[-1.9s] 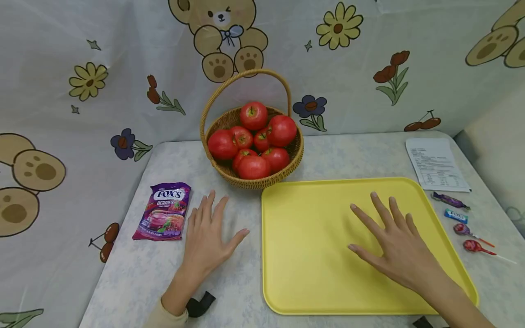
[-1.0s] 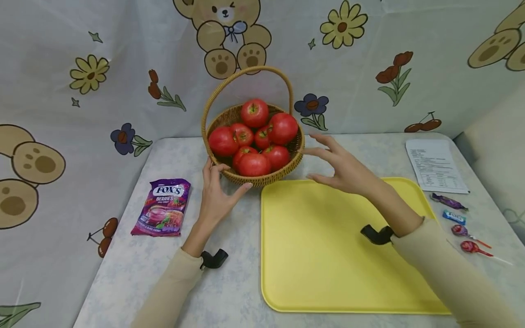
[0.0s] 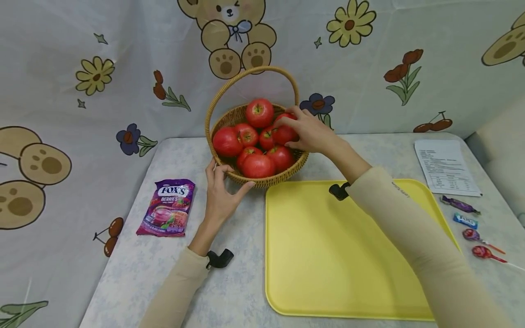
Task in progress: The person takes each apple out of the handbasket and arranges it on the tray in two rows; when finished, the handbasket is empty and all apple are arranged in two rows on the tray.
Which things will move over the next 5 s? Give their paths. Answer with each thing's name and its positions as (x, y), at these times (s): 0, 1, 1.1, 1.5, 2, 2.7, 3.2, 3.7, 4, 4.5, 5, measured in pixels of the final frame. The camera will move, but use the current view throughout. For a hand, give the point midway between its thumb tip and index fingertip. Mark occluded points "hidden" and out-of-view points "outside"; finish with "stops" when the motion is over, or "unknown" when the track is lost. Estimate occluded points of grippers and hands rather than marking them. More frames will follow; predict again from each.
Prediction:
red apple: (285, 128) (308, 133) (313, 141) (316, 187) (308, 204) stops
right hand: (284, 136) (314, 141) (320, 149) (325, 195) (317, 212) (314, 211) (315, 213) (306, 174) (278, 158) (255, 165) (254, 166)

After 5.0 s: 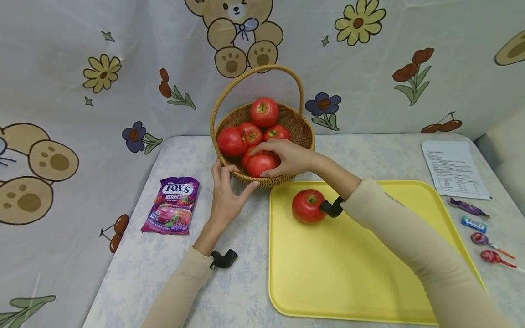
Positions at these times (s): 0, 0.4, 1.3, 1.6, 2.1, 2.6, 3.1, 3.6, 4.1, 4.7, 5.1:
red apple: (262, 165) (263, 164) (300, 154) (324, 164) (349, 191) (351, 201) (349, 206) stops
right hand: (259, 166) (260, 164) (300, 158) (326, 170) (351, 198) (352, 208) (350, 215) (349, 212) (337, 189) (300, 164) (283, 150)

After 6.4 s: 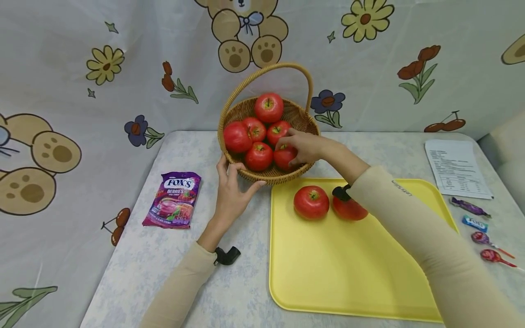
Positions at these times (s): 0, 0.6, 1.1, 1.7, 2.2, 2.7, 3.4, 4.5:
red apple: (286, 157) (285, 157) (284, 157) (284, 146) (312, 143) (370, 171) (398, 205) (387, 210)
right hand: (287, 159) (285, 161) (285, 160) (283, 148) (314, 149) (373, 179) (399, 210) (397, 209)

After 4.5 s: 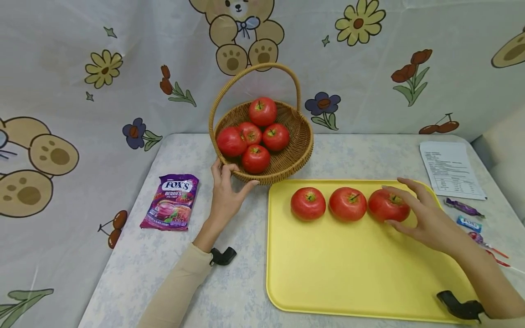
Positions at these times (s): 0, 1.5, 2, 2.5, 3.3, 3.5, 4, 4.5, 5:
red apple: (262, 112) (262, 112) (260, 112) (258, 112) (262, 113) (264, 113) (288, 122) (332, 137) (394, 166)
right hand: (392, 209) (279, 130) (260, 118) (259, 117) (262, 116) (265, 116) (292, 129) (338, 145) (401, 174)

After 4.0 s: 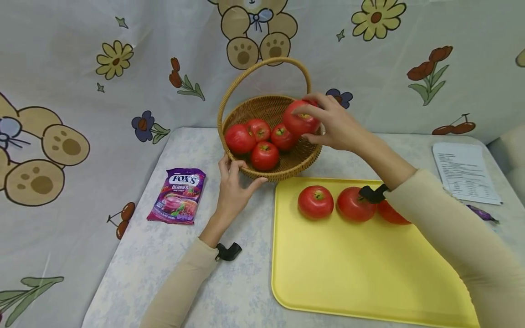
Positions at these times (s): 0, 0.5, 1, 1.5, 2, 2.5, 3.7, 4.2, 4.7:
red apple: (301, 118) (347, 134) (411, 167) (454, 201) (447, 210) stops
right hand: (303, 126) (350, 143) (416, 176) (458, 207) (447, 215) (446, 213) (351, 169) (304, 149) (280, 137)

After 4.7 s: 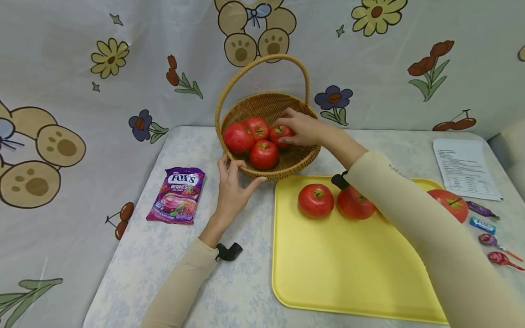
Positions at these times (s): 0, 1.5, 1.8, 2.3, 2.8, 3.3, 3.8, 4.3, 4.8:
red apple: (282, 135) (282, 133) (286, 132) (294, 131) (305, 138) (319, 190) (322, 236) (325, 244) (326, 244)
right hand: (279, 135) (282, 138) (285, 135) (292, 134) (304, 148) (320, 202) (323, 248) (326, 256) (327, 256)

